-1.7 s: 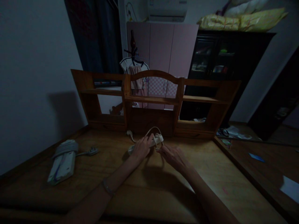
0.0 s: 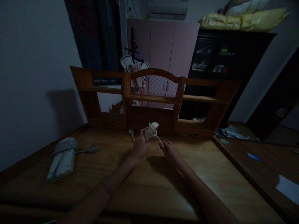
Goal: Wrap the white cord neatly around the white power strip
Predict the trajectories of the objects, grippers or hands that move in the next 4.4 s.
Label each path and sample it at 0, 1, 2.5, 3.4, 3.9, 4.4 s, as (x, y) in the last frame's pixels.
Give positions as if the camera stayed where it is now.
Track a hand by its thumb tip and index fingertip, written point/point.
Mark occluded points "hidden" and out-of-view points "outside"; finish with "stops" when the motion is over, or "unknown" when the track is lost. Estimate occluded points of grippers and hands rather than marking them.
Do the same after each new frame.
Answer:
white power strip with cord: (147, 134) (150, 142) (138, 132) (156, 147) (163, 157) (152, 138)
left hand: (154, 137)/(147, 129) (152, 144)/(155, 134) (137, 137)/(138, 125) (157, 148)/(166, 143) (163, 161)/(171, 151) (153, 141)/(152, 128)
right hand: (161, 145)/(161, 148) (158, 150)/(161, 150) (161, 149)/(160, 147) (171, 143)/(172, 142) (173, 148)/(173, 147) (166, 141)/(165, 141)

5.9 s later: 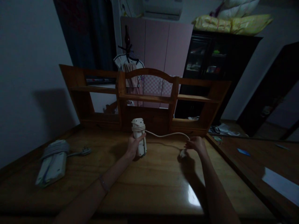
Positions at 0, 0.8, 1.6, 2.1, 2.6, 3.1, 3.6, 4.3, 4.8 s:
white power strip with cord: (140, 137) (148, 145) (142, 141) (142, 135) (142, 141) (150, 144) (155, 150) (161, 159) (162, 158)
left hand: (145, 135)/(142, 132) (152, 142)/(155, 141) (149, 140)/(147, 138) (141, 141)/(141, 128) (140, 145)/(145, 135) (151, 146)/(156, 140) (158, 151)/(164, 147) (161, 160)/(170, 155) (161, 160)/(169, 153)
right hand: (188, 141)/(189, 144) (177, 136)/(174, 126) (166, 143)/(167, 146) (164, 144)/(166, 146) (158, 149)/(160, 149) (161, 150)/(165, 147) (166, 144)/(171, 150) (164, 142)/(171, 151) (164, 142)/(167, 151)

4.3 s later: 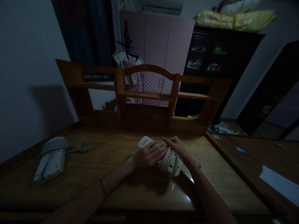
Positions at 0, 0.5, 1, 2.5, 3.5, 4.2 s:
white power strip with cord: (160, 156) (161, 155) (155, 142) (146, 137) (154, 144) (157, 147)
left hand: (160, 157)/(168, 152) (160, 157)/(168, 150) (154, 145)/(156, 134) (142, 142)/(148, 130) (156, 146)/(162, 136) (156, 152)/(165, 148)

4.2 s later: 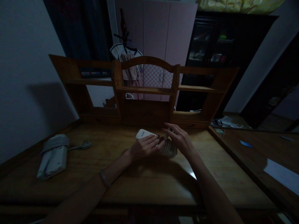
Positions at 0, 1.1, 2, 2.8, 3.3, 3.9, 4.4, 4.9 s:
white power strip with cord: (157, 142) (152, 138) (153, 138) (153, 137) (155, 139) (152, 137) (157, 141) (156, 143)
left hand: (156, 147)/(165, 144) (151, 140)/(159, 134) (152, 141)/(160, 135) (152, 140)/(160, 133) (154, 143)/(158, 133) (153, 133)/(153, 132) (156, 136)/(158, 134) (154, 135)/(157, 131)
right hand: (170, 135)/(163, 130) (162, 137)/(160, 132) (160, 143)/(159, 133) (160, 143)/(160, 132) (166, 131)/(162, 132) (163, 132)/(165, 124) (161, 136)/(161, 129) (161, 134)/(164, 125)

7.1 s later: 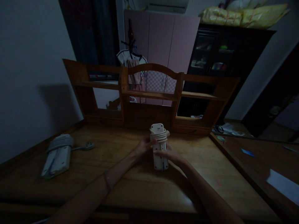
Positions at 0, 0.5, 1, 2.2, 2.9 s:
right hand: (156, 151)/(155, 143) (158, 144)/(156, 138) (166, 136)/(160, 141) (164, 139)/(167, 134) (165, 138)/(167, 134)

